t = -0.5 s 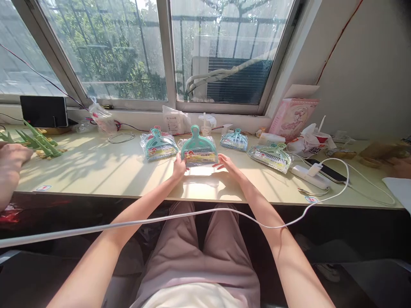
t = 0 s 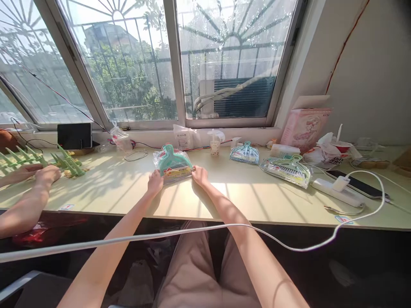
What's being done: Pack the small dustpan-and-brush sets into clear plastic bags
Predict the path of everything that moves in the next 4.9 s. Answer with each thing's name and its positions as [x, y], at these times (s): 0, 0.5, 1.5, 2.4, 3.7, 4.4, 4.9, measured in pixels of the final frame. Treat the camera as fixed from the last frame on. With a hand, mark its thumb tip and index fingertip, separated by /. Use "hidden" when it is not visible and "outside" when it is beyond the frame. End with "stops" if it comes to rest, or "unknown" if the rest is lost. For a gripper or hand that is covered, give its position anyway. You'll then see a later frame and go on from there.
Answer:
teal dustpan: [245, 153] [244, 151] [216, 171] [211, 162] [217, 163] [224, 162] [226, 162]
teal brush with gray bristles: [245, 155] [244, 153] [217, 174] [213, 165] [219, 166] [226, 165] [227, 165]
clear plastic bag: [245, 153] [244, 151] [217, 172] [212, 164] [215, 159] [206, 143] [162, 155]
colorful paper label: hidden hidden [216, 180] [217, 172] [247, 177] stops
left hand: [164, 176]/[162, 173] [159, 169]/[156, 165] [214, 166]/[209, 163] [205, 163]/[202, 159] [204, 159]/[208, 159] [198, 157]/[198, 154] [196, 155]/[203, 157]
right hand: [193, 173]/[191, 169] [234, 163]/[237, 154] [234, 185]/[224, 181] [228, 171]/[232, 172] [225, 169]/[231, 170] [233, 168]/[237, 168] [235, 168]/[238, 168]

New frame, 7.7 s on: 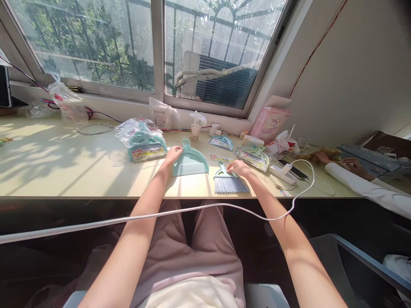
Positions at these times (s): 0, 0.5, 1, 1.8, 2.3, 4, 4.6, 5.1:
teal dustpan: [190, 162] [189, 159] [194, 157] [195, 158] [192, 153] [193, 150] stops
teal brush with gray bristles: [229, 180] [201, 167] [194, 159] [195, 162] [192, 156] [194, 153] [195, 150] [196, 149]
colorful paper label: [220, 158] [220, 158] [220, 158] [220, 158] [219, 169] [200, 160] [202, 155] [203, 156]
left hand: [185, 150]/[183, 152] [192, 146]/[192, 149] [194, 148]/[194, 146] unknown
right hand: [227, 172]/[227, 171] [202, 155]/[204, 153] [195, 145]/[198, 138] [195, 144]/[196, 146] [225, 172]/[221, 170] [202, 159]/[200, 155] [198, 152]/[198, 153] unknown

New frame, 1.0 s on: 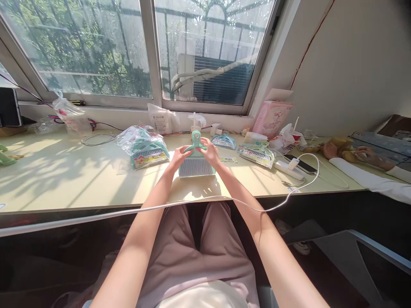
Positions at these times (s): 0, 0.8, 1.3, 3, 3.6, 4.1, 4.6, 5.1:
teal dustpan: [196, 159] [197, 161] [193, 156] [195, 153] [195, 151] [196, 151] [201, 150] [201, 150]
teal brush with gray bristles: [196, 162] [197, 164] [193, 159] [195, 155] [196, 152] [197, 152] [202, 151] [202, 151]
colorful paper label: [229, 159] [229, 159] [221, 171] [199, 164] [199, 159] [201, 160] [210, 156] [219, 153]
right hand: [196, 147]/[198, 140] [195, 146]/[197, 148] [229, 173]/[225, 170] [205, 161]/[202, 157] [199, 154]/[199, 155] unknown

